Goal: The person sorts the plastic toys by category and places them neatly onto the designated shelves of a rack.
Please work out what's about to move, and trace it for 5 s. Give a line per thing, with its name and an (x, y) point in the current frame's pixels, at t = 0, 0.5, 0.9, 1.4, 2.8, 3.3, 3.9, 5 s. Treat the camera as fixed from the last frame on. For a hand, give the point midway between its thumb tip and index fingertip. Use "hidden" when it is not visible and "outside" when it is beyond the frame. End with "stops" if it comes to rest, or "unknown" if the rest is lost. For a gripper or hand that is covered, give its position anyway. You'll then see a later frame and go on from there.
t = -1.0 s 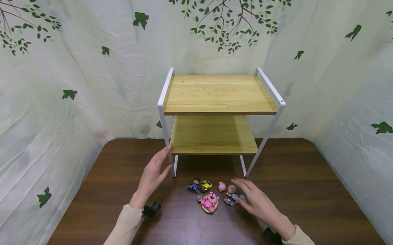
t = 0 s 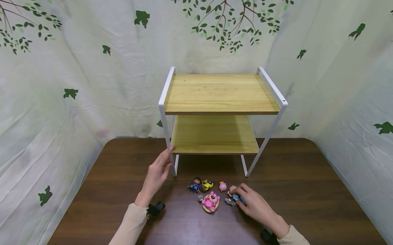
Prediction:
small light-blue toy figure: (236, 197) (236, 198) (236, 198) (235, 197) (226, 184) (221, 177) (212, 165) (196, 152)
right hand: (228, 198) (228, 198) (228, 198) (227, 197) (219, 184) (214, 177) (205, 165) (188, 152)

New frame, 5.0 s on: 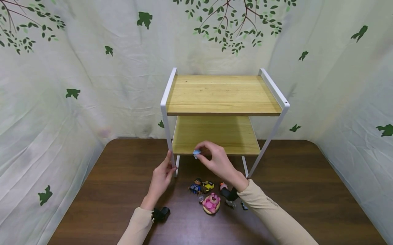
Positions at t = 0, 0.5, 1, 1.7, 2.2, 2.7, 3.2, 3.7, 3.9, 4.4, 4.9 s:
small light-blue toy figure: (197, 153) (189, 152) (184, 148) (181, 145) stops
right hand: (190, 153) (182, 151) (177, 148) (174, 145) (173, 145) (174, 145) (183, 144) (195, 148) (199, 150) (207, 157) (212, 166)

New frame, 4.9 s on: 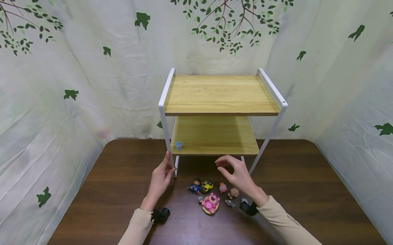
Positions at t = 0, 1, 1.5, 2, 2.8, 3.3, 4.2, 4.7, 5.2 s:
small round pink toy figure: (223, 188) (223, 188) (223, 188) (223, 188) (223, 186) (222, 183) (220, 178) (218, 175) (214, 169)
right hand: (211, 166) (218, 178) (215, 184) (214, 186) (215, 186) (214, 182) (212, 177) (210, 173) (207, 169)

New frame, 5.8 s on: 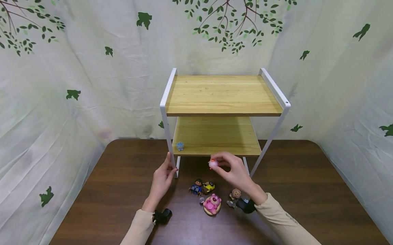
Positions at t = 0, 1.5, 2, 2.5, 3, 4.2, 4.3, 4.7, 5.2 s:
small round pink toy figure: (213, 164) (198, 150) (195, 146) stops
right hand: (206, 164) (190, 149) (187, 146) (184, 144) (184, 145) (187, 145) (188, 145) (196, 148) (201, 153)

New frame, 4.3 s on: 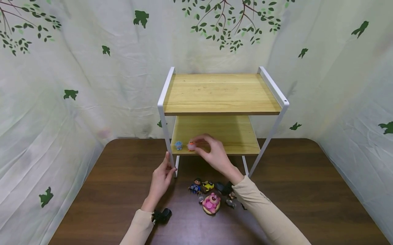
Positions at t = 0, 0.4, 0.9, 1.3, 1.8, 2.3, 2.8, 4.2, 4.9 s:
right hand: (187, 145) (194, 147) (199, 152) (201, 156) (203, 166) (206, 178) (206, 187) (203, 206) (203, 203)

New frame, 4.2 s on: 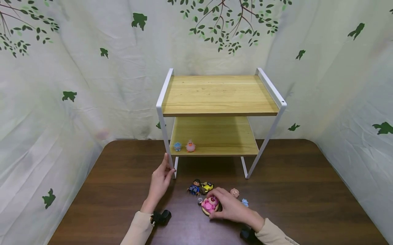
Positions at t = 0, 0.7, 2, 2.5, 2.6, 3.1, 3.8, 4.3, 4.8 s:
pink bear toy on a tan base: (210, 205) (211, 205) (214, 189) (214, 181) (214, 180) (214, 173) (213, 164) (213, 156) (212, 151)
right hand: (202, 207) (202, 205) (206, 187) (207, 179) (206, 178) (205, 171) (206, 161) (206, 154) (206, 148)

